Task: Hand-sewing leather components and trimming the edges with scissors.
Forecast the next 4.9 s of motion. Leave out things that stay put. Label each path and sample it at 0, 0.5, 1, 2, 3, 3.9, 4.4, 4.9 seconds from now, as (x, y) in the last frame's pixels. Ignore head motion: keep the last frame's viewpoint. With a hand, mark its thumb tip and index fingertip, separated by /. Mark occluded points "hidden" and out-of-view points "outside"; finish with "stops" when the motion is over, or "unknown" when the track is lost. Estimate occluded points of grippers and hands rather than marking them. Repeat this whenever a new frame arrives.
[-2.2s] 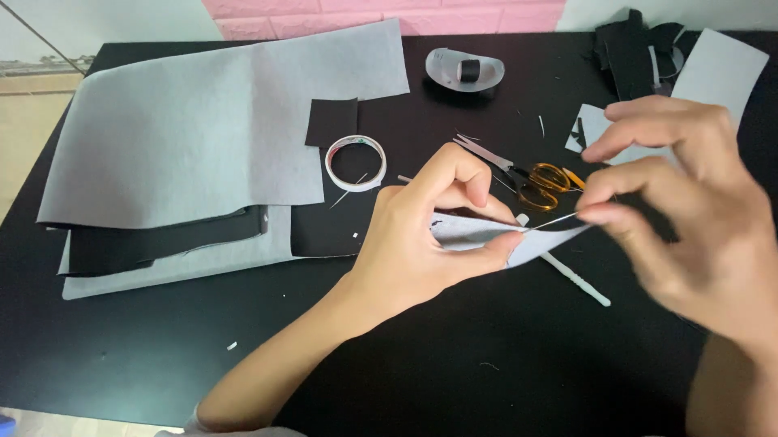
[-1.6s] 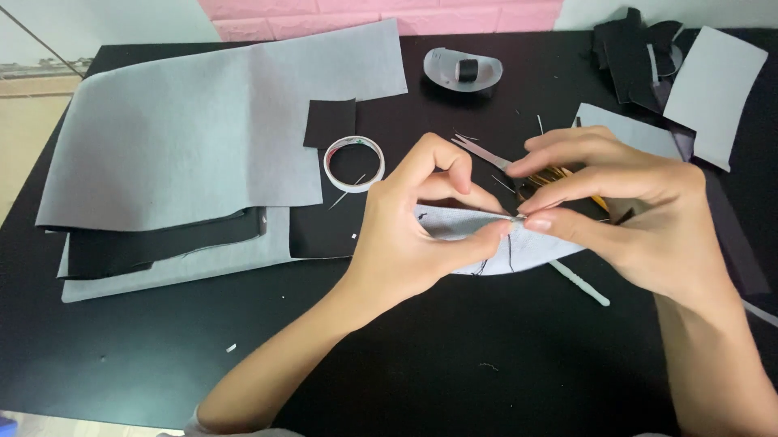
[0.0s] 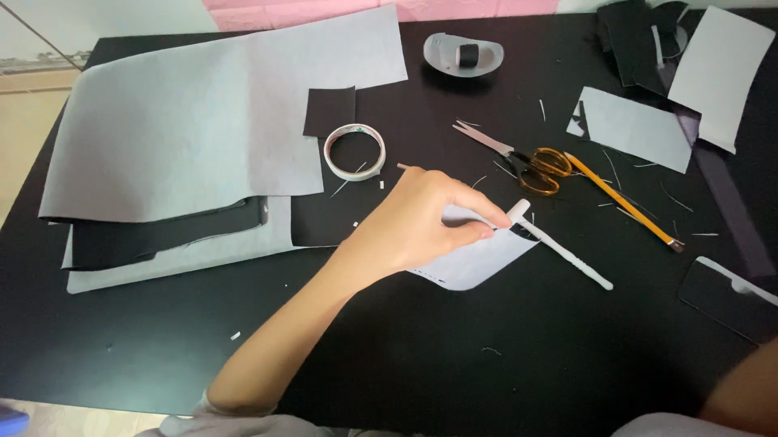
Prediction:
stitched black leather wallet panel with grey backing: (468, 252) (447, 271) (449, 272) (451, 273) (440, 267) stops
orange-handled scissors: (513, 155) (513, 155) (513, 155) (513, 155) hidden (496, 242) (494, 241) (541, 232)
left hand: (493, 232)/(511, 223) (451, 236)/(452, 229) (436, 235)/(434, 233) (439, 235)/(432, 229) (429, 222)/(430, 221) (430, 220)/(432, 225) (431, 222)/(432, 226) (417, 208)/(418, 214)

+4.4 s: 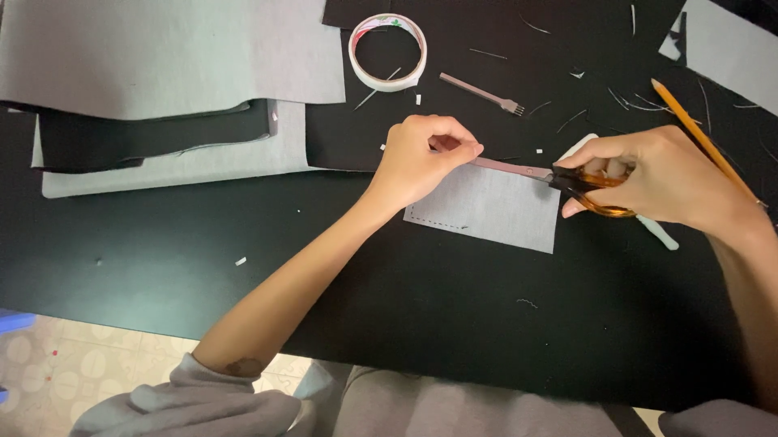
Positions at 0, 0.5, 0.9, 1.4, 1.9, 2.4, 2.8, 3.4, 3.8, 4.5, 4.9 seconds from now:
stitched black leather wallet panel with grey backing: (481, 204) (481, 204) (481, 204) (484, 211) (512, 136) (595, 138) (559, 139) (566, 134) (577, 161) (560, 180) (576, 159)
orange-handled scissors: (556, 178) (601, 173) (712, 130) (712, 132) (730, 126) stops
left hand: (480, 148)/(480, 153) (465, 128)/(464, 136) (395, 107)/(432, 75) (450, 210)/(442, 167) (488, 145)/(481, 113) (517, 220)/(517, 122) (519, 220)/(518, 182) (512, 209)/(525, 125) (515, 226)/(537, 124) (505, 167)/(503, 174) (519, 194)/(529, 183)
right hand: (571, 219)/(553, 178) (618, 221)/(609, 184) (718, 164)/(725, 122) (723, 164)/(745, 118) (673, 162)/(629, 154) (584, 164)/(573, 150) (595, 156)/(647, 101) (550, 199)/(536, 185) (539, 207)/(510, 211) (603, 186)/(521, 216) (712, 157)/(576, 185)

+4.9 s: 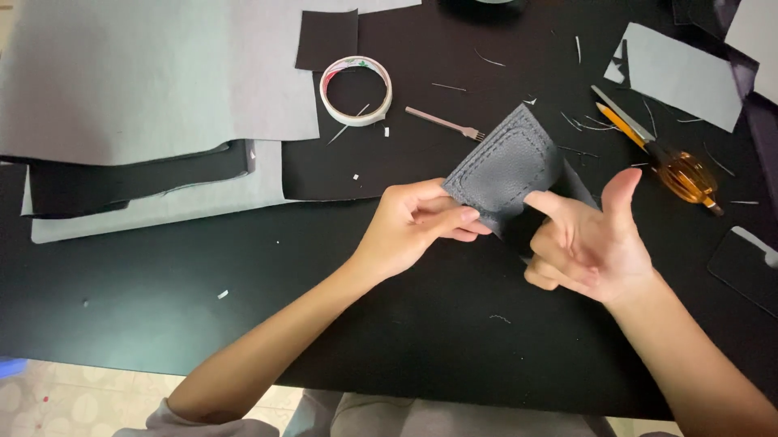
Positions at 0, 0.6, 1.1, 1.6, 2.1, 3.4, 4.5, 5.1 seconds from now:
stitched black leather wallet panel with grey backing: (520, 182) (521, 184) (524, 198) (466, 241) (489, 190) (452, 245) (473, 217) (485, 237)
left hand: (473, 216)/(483, 205) (479, 231)/(482, 195) (462, 201)/(479, 172) (457, 195)/(465, 187) (465, 189)/(473, 163) (461, 246)/(468, 226) (423, 207)/(427, 183) (471, 272)/(480, 247)
right hand: (637, 175)/(522, 206) (668, 192)/(506, 221) (657, 199)/(504, 205) (555, 195)/(542, 193) (526, 206)/(517, 197) (483, 247)/(473, 232) (554, 172)/(537, 186) (553, 183)/(554, 162)

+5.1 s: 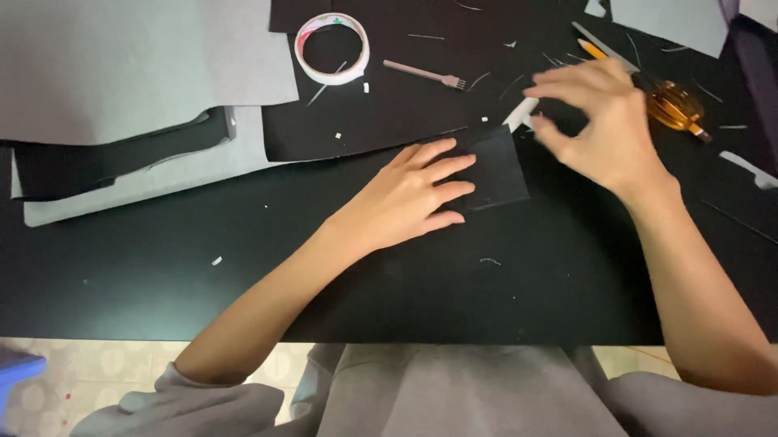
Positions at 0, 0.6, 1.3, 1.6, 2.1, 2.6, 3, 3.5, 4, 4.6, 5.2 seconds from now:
stitched black leather wallet panel with grey backing: (468, 176) (453, 177) (453, 177) (453, 177) (453, 177) (453, 177) (453, 177) (462, 178) (458, 169) (449, 194) (450, 183)
small white mallet: (562, 147) (582, 139) (594, 123) stops
left hand: (458, 215)/(465, 189) (461, 207)/(472, 190) (425, 227)/(432, 209) (420, 229)/(429, 212) (421, 223)/(435, 207) (419, 233)/(437, 215) (424, 225)/(436, 214) (454, 209)/(457, 185) (461, 201)/(473, 180) (474, 223)/(486, 205) (455, 211)/(465, 202)
right hand: (534, 116)/(533, 94) (547, 122)/(545, 82) (498, 230)/(492, 213) (573, 193)/(577, 181) (554, 214)/(550, 191) (493, 218)/(504, 146) (494, 229)/(499, 151) (491, 214)/(489, 135) (496, 189)/(506, 100) (504, 171)/(493, 122) (520, 159)/(518, 153)

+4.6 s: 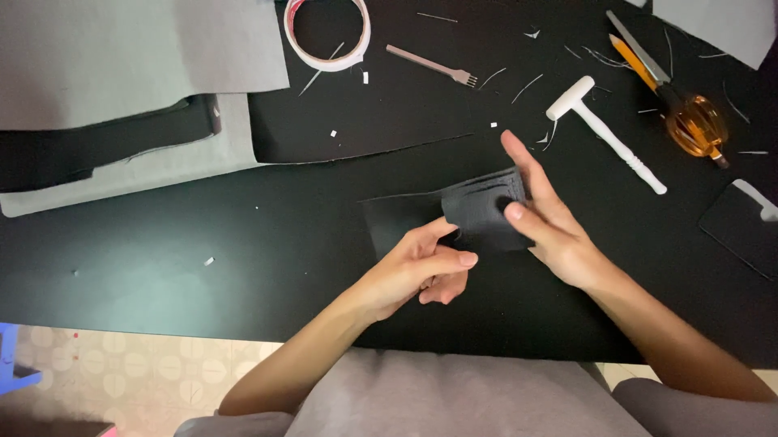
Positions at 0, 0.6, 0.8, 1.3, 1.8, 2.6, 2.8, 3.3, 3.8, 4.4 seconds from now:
stitched black leather wallet panel with grey backing: (450, 221) (452, 199) (463, 186) (462, 183) (468, 190) stops
small black leather rectangle: outside outside outside outside outside outside outside outside outside (405, 80)
left hand: (473, 259)/(486, 234) (454, 238)/(466, 224) (432, 224)/(444, 222) (478, 248)/(476, 206) (473, 249)/(478, 209) (333, 155)/(332, 119) (295, 77)/(291, 47) outside outside (370, 39)/(370, 7)
right hand: (509, 207)/(504, 142) (528, 179)/(526, 171) (538, 169)/(542, 161) (513, 195)/(515, 159) (507, 205)/(516, 156) (509, 202)/(510, 176) (510, 193)/(512, 179) (513, 190)/(512, 176) (516, 193)/(511, 175) (526, 186)/(523, 165)

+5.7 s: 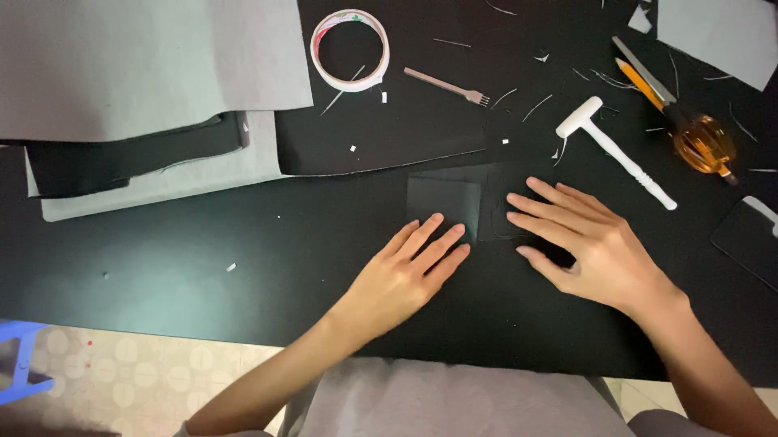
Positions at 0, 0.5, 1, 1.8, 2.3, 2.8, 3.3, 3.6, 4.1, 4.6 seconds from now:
stitched black leather wallet panel with grey backing: (479, 203) (479, 203) (479, 203) (496, 217) (505, 209) (519, 209) (516, 217) (501, 215) (503, 221) (500, 222)
small black leather rectangle: (442, 216) (438, 222) (434, 211) (404, 227) (385, 237) stops
left hand: (442, 263)/(462, 252) (461, 257)/(475, 231) (456, 246)/(460, 224) (406, 189)/(439, 189) (447, 221)/(469, 186) (477, 234)/(468, 175) (507, 241)/(491, 182) (490, 227)/(487, 184) (479, 219)/(476, 196) (475, 220)/(471, 204)
right hand: (521, 247)/(508, 219) (486, 253)/(476, 215) (514, 221)/(515, 184) (554, 201)/(557, 169) (536, 199)/(542, 173) (553, 202)/(548, 176) (519, 206)/(535, 172) (516, 203)/(515, 187) stops

